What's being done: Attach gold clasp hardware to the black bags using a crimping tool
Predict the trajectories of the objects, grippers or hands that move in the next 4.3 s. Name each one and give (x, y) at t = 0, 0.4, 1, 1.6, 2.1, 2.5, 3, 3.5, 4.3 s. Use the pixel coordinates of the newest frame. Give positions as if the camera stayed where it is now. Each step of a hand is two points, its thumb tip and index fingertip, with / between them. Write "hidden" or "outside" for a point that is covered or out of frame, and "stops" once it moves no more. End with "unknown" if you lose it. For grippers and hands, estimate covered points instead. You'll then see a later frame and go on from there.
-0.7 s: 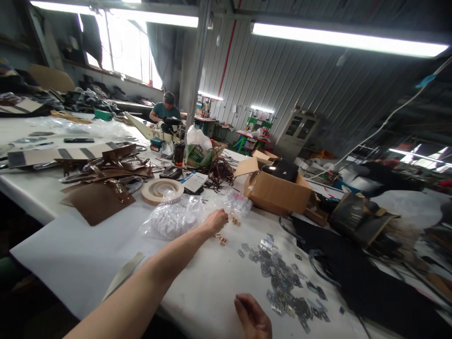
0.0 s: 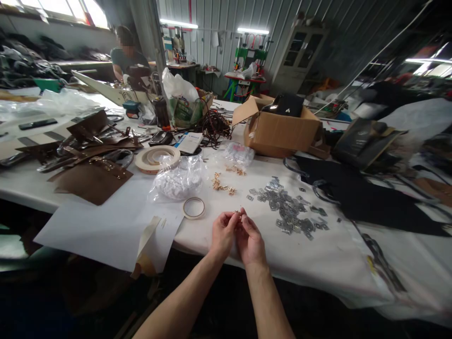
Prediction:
gold turn-lock clasp: (239, 214) (239, 213) (241, 218) (244, 216) (253, 221) (250, 223) (251, 227) (252, 230) (253, 230)
left hand: (239, 214)/(238, 217) (239, 215)/(238, 219) (242, 215)/(241, 222) (245, 222)/(244, 220) (251, 228)/(248, 214) (250, 227)/(249, 221) (252, 229)/(252, 223) (252, 231)/(252, 225) (254, 235)/(254, 230)
right hand: (244, 219)/(243, 214) (242, 219)/(242, 216) (243, 223)/(242, 217) (248, 219)/(247, 216) (250, 224)/(252, 222) (252, 224)/(251, 220) (256, 230)/(252, 229) (257, 235)/(250, 230) (258, 235)/(256, 232)

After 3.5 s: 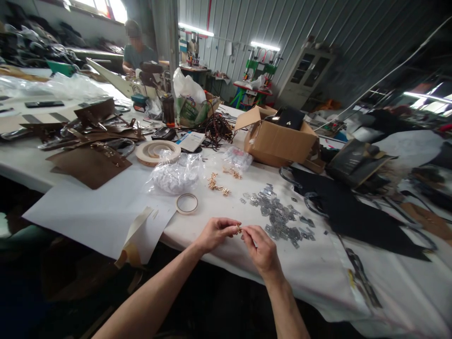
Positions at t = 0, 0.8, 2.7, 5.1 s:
black bag panel with handle: (367, 224) (367, 224) (376, 202) (294, 256)
gold turn-lock clasp: (240, 229) (241, 229) (242, 219) hidden
left hand: (240, 229)/(241, 225) (241, 233)/(242, 229) (243, 218)/(239, 219) unknown
right hand: (244, 234)/(238, 229) (246, 234)/(244, 231) (361, 198)/(355, 186) (303, 206)/(306, 205)

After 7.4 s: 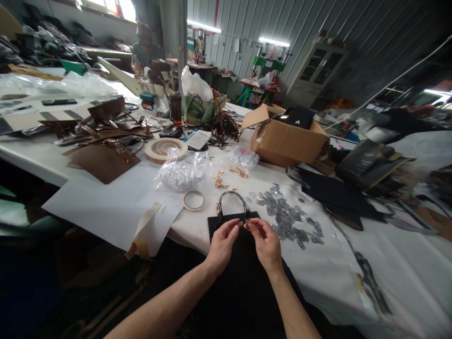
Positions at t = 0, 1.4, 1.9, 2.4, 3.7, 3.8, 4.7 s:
black bag panel with handle: (240, 278) (246, 264) (248, 263) (246, 265) (246, 265) (247, 265) (245, 260)
gold turn-lock clasp: (244, 224) (239, 214) (240, 215) (240, 216) hidden hidden (237, 217)
left hand: (239, 226)/(239, 221) (226, 231)/(223, 214) (230, 229)/(230, 218) (230, 230)/(230, 217) (235, 227)/(233, 218) (235, 227)/(233, 218) (227, 217)/(221, 220)
right hand: (250, 224)/(249, 221) (244, 217)/(236, 210) (244, 216)/(235, 208) (245, 216)/(236, 212) (243, 218)/(233, 214) (242, 220)/(232, 216) (247, 225)/(239, 212)

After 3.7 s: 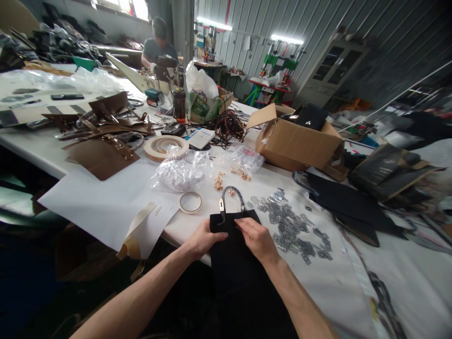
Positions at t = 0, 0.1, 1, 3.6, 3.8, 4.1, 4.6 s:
black bag panel with handle: (242, 281) (242, 281) (241, 274) hidden (232, 233) (230, 235) (235, 241)
left hand: (231, 235)/(230, 225) (232, 235)/(231, 225) (224, 223)/(217, 225) unknown
right hand: (241, 226)/(231, 220) (241, 227)/(230, 222) (245, 233)/(237, 219) (225, 177)/(224, 172) (225, 183)/(223, 179) (227, 177)/(226, 171) (230, 180)/(232, 181)

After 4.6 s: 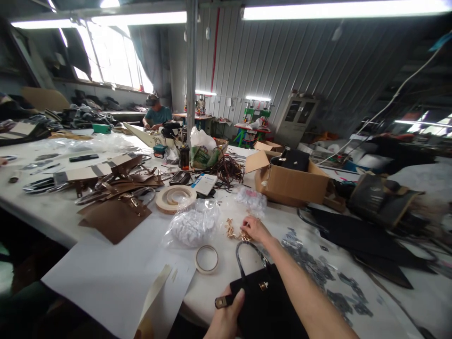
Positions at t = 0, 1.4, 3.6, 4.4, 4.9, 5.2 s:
black bag panel with handle: (267, 309) outside hidden outside outside outside
small gold strap fitting: (243, 229) (250, 291) hidden (248, 296) stops
small gold strap fitting: hidden hidden (251, 242) (275, 271) (291, 292) (293, 285)
right hand: (242, 227)/(244, 228) (251, 295)/(250, 289) (255, 244)/(253, 246) (302, 302)/(288, 283) (298, 297)/(290, 287) (296, 289)/(291, 278)

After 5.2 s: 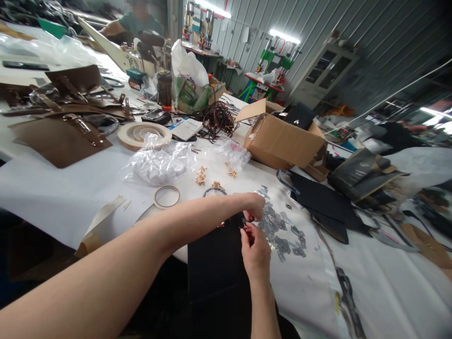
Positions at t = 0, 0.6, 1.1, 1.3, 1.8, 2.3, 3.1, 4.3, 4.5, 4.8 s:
black bag panel with handle: (218, 278) (218, 274) (218, 277) (217, 278) (219, 281) (231, 286) (217, 338) (208, 286) (214, 285) (214, 287)
small gold strap fitting: (244, 227) (242, 216) (240, 217) (239, 216) hidden hidden hidden hidden hidden hidden
left hand: (254, 221)/(256, 223) (247, 206)/(243, 204) (238, 213)/(228, 209) (237, 213)/(228, 211) (235, 213)/(229, 216) (239, 216)/(226, 228) (195, 210)/(212, 242) (216, 244)/(216, 228) stops
right hand: (245, 230)/(245, 222) (243, 223)/(241, 215) (243, 222)/(239, 214) (243, 223)/(240, 216) (241, 224)/(237, 215) (350, 279)/(339, 235) (277, 259)/(259, 228) (241, 233)/(238, 228) (285, 239)/(284, 231) (281, 227)/(277, 224)

